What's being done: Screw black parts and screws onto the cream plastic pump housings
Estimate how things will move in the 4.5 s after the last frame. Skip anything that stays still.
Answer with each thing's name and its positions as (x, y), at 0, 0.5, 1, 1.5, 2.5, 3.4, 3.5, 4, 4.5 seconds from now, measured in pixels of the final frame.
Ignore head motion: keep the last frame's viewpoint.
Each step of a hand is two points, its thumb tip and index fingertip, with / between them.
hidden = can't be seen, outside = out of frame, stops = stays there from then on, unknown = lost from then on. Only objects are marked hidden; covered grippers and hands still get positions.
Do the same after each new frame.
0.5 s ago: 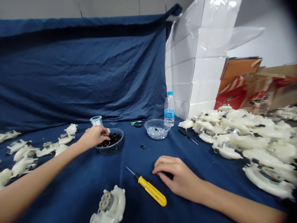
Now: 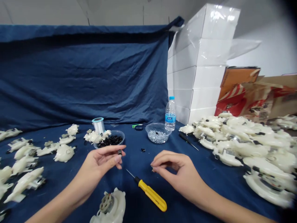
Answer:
small black part: (120, 152) (125, 177) (120, 184) (122, 186) (122, 184) (124, 181) (124, 181) (125, 179) (123, 187)
small silver screw: (153, 170) (127, 178) (127, 183) (126, 184) (125, 184) hidden hidden hidden (119, 187)
left hand: (123, 154)/(125, 146) (129, 188)/(126, 171) (126, 204)/(117, 183) (132, 202)/(117, 186) (130, 190)/(121, 188) (127, 188)/(134, 178) (129, 191)/(135, 176) (125, 182)/(132, 173) (127, 194)/(122, 185)
right hand: (152, 168)/(151, 170) (124, 187)/(130, 172) (126, 197)/(134, 179) (127, 190)/(136, 182) (123, 190)/(126, 180) (124, 185)/(126, 178) (125, 185)/(126, 178) (125, 175)/(127, 174) (125, 191)/(121, 186)

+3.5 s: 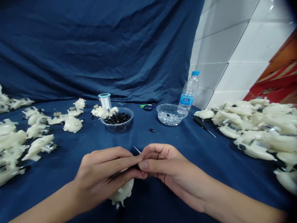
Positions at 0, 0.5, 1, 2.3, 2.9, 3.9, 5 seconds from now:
cream plastic pump housing with motor: (123, 192) (123, 192) (123, 192) (123, 192) (123, 192) (123, 192) (110, 197)
small black part: (136, 161) (138, 160) (136, 168) (138, 164) (136, 160) (136, 160) (109, 159)
small silver screw: hidden hidden (131, 167) (133, 165) (133, 160) (132, 160) (106, 159)
left hand: (142, 172)/(153, 160) (137, 162)/(148, 156) (140, 175)/(136, 167) (141, 171)/(135, 167) (142, 168)/(135, 163) (143, 170)/(134, 164) (109, 162)/(108, 158)
right hand: (139, 167)/(139, 159) (139, 156)/(140, 154) (137, 172)/(134, 168) (140, 164)/(135, 165) (146, 164)/(134, 161) (145, 164)/(132, 164) (136, 198)/(106, 191)

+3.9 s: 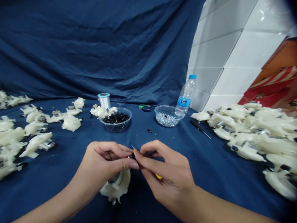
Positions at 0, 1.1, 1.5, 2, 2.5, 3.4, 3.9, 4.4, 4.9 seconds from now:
cream plastic pump housing with motor: (116, 186) (106, 191) (115, 179) (124, 171) (125, 172) (124, 182) stops
yellow-handled screwdriver: (158, 176) (158, 176) (158, 176) (158, 176) (158, 176) (162, 168) (158, 158) (152, 144) (148, 144)
small black part: (133, 157) (107, 157) (103, 159) (105, 166) (109, 168) (108, 169) (107, 170) stops
small silver screw: (129, 157) (104, 156) (101, 158) (106, 163) (108, 166) (111, 172) (109, 169) (109, 171) (110, 171)
left hand: (139, 167)/(131, 161) (107, 160)/(106, 156) (104, 163)/(108, 154) (108, 171)/(113, 156) (107, 171)/(118, 158) (110, 170)/(123, 165) (112, 170)/(122, 163) (111, 173)/(120, 164) (109, 173)/(121, 165)
right hand: (141, 161)/(129, 160) (131, 194)/(103, 187) (114, 204)/(109, 172) (122, 186)/(127, 151) (117, 191)/(122, 154) (154, 164)/(147, 154) unknown

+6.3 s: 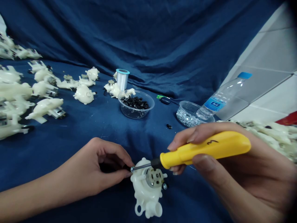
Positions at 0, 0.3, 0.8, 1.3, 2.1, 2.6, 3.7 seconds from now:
cream plastic pump housing with motor: (148, 188) (148, 187) (150, 185) (153, 188) (153, 189) (153, 189) (154, 191)
yellow-handled screwdriver: (195, 152) (209, 163) (212, 158) (208, 147) (203, 143) hidden hidden
small silver screw: (132, 169) (134, 167) (136, 163) (138, 166) (138, 170) stops
left hand: (133, 171)/(135, 173) (134, 169)/(136, 167) (137, 168)/(138, 168) (139, 172)/(142, 160) (141, 173)/(144, 159) (140, 174)/(143, 159) (139, 174)/(142, 161)
right hand: (187, 147)/(188, 143) (200, 167)/(198, 149) (189, 157)/(220, 147) (196, 152)/(226, 131) unknown

